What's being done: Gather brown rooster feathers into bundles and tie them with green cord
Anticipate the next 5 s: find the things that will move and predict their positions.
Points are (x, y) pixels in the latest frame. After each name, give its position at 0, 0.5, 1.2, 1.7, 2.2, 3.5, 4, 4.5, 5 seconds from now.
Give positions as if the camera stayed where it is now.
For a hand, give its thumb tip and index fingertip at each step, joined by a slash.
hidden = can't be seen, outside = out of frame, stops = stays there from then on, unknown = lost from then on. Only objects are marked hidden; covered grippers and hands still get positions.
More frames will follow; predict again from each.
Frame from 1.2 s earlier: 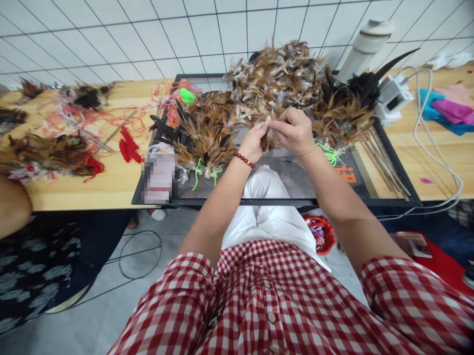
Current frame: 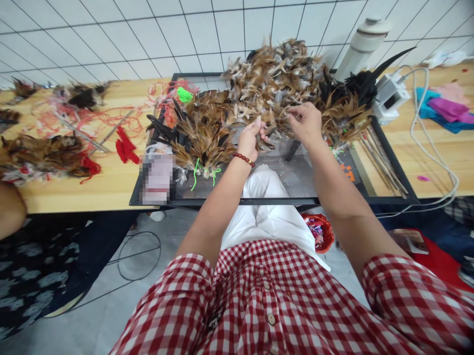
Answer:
small bunch of brown feathers: (262, 135) (256, 133) (250, 131) (266, 135) (264, 131) (262, 134) stops
left hand: (259, 112)/(263, 123) (255, 112)/(257, 125) (248, 119)/(252, 122) (274, 121)/(273, 130) (270, 116)/(269, 126) (264, 118)/(267, 128) (266, 117)/(267, 126) (263, 119)/(265, 122) (260, 119)/(264, 124)
right hand: (284, 111)/(283, 112) (273, 135)/(273, 123) (280, 117)/(275, 109) (276, 117)/(271, 119) (277, 110)/(282, 117) (288, 135)/(286, 131) (283, 115)/(279, 117) (264, 135)/(260, 137) (260, 139)/(260, 140)

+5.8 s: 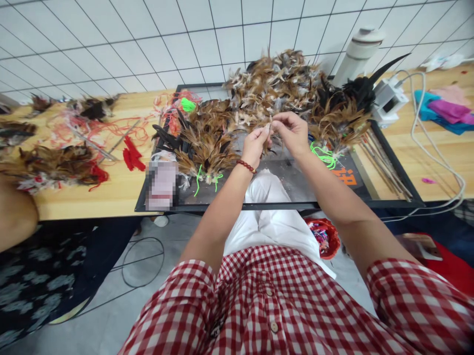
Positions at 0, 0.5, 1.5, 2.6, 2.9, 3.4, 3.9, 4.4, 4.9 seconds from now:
left hand: (272, 122)/(270, 134) (272, 121)/(267, 136) (278, 125)/(271, 139) (259, 122)/(260, 132) (272, 131)/(270, 139) (271, 129)/(270, 138) (270, 126)/(266, 138) (273, 124)/(268, 138) (257, 117)/(259, 131)
right hand: (274, 122)/(268, 120) (272, 127)/(261, 123) (272, 125)/(267, 131) (277, 131)/(270, 135) (273, 131)/(268, 135) (268, 127)/(264, 125) (265, 132)/(267, 129) (270, 125)/(272, 131) (283, 132)/(277, 133)

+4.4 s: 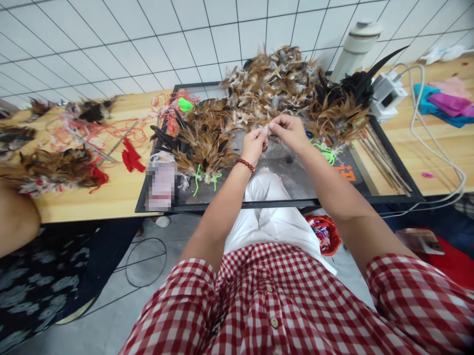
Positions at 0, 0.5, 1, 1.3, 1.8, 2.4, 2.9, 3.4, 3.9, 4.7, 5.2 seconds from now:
small bunch of brown feathers: (266, 137) (257, 135) (263, 135) (264, 135) (267, 135) (268, 140) (252, 136) (248, 136) (253, 135) (249, 139) (253, 133)
left hand: (270, 122)/(266, 136) (254, 116)/(257, 129) (266, 120)/(266, 132) (266, 121)/(266, 131) (273, 123)/(270, 135) (273, 122)/(271, 135) (249, 127)/(253, 132) (247, 124)/(251, 130) (251, 122)/(254, 131) (244, 126)/(249, 131) (252, 124)/(255, 127)
right hand: (267, 123)/(270, 129) (281, 130)/(276, 130) (268, 124)/(268, 123) (270, 125)/(269, 130) (271, 114)/(270, 120) (269, 117)/(271, 127) (273, 135)/(270, 135) (286, 122)/(284, 124) (283, 119)/(285, 125) (266, 138)/(262, 130) (258, 129)/(265, 138)

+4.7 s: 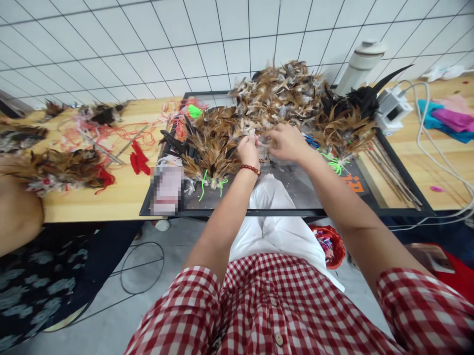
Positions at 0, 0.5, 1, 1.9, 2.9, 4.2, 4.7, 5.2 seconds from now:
small bunch of brown feathers: (256, 146) (261, 141) (268, 145) (259, 140) (258, 144) (275, 151) stops
left hand: (252, 134)/(257, 139) (260, 131)/(263, 135) (269, 133)/(271, 136) (260, 123)/(261, 136) (253, 132)/(259, 137) (278, 134)/(279, 145) (274, 128)/(273, 144) (283, 135)/(282, 142)
right hand: (274, 146)/(269, 137) (267, 137)/(273, 146) (264, 146)/(270, 152) (273, 142)/(271, 139) (272, 154)/(273, 155) (275, 134)/(277, 138) (273, 135)/(265, 128) (276, 134)/(278, 139)

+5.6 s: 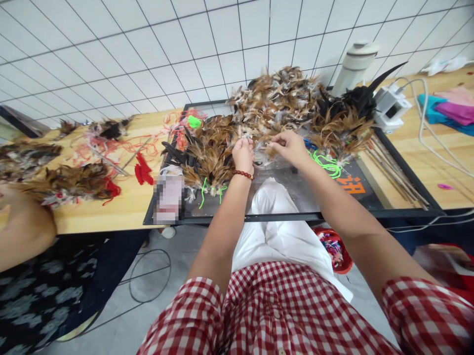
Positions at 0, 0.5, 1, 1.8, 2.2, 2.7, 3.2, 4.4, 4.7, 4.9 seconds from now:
small bunch of brown feathers: (248, 148) (255, 147) (265, 150) (268, 150) (269, 149) (259, 151) (272, 154) (267, 150) (272, 152) (273, 153)
left hand: (246, 138)/(251, 142) (254, 137)/(256, 140) (260, 131)/(262, 140) (271, 136)/(270, 146) (271, 135)/(269, 147) (259, 132)/(260, 145) (272, 143)/(272, 151) (263, 139)/(267, 145) (271, 143)/(272, 148) (272, 144)/(274, 149)
right hand: (269, 146)/(270, 146) (265, 138)/(273, 144) (263, 136)/(268, 137) (265, 138)/(269, 141) (272, 135)/(268, 136) (285, 154)/(288, 151) (280, 148)/(276, 152) (274, 145)/(275, 147) (273, 143)/(273, 146) (272, 139)/(275, 144)

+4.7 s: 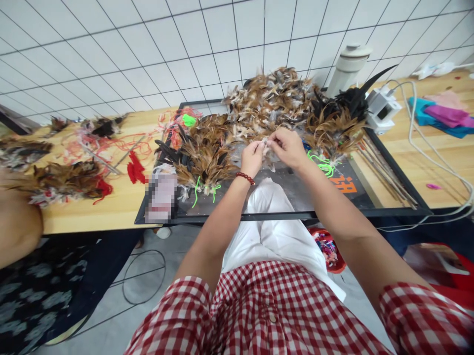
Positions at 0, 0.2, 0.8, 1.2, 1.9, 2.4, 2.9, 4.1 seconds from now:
small bunch of brown feathers: (266, 152) (267, 153) (264, 152) (267, 155) (270, 156) (250, 147) (264, 150) (257, 140)
left hand: (265, 144)/(267, 149) (267, 144)/(268, 149) (263, 140)/(264, 147) (272, 140)/(268, 151) (277, 140)/(271, 152) (246, 125)/(252, 137) (267, 134)/(267, 144) (264, 135)/(264, 134)
right hand: (267, 144)/(267, 147) (266, 139)/(269, 144) (266, 149)/(270, 149) (266, 142)/(270, 143) (264, 138)/(267, 142) (273, 177)/(270, 168) (265, 138)/(271, 142) (281, 120)/(281, 128)

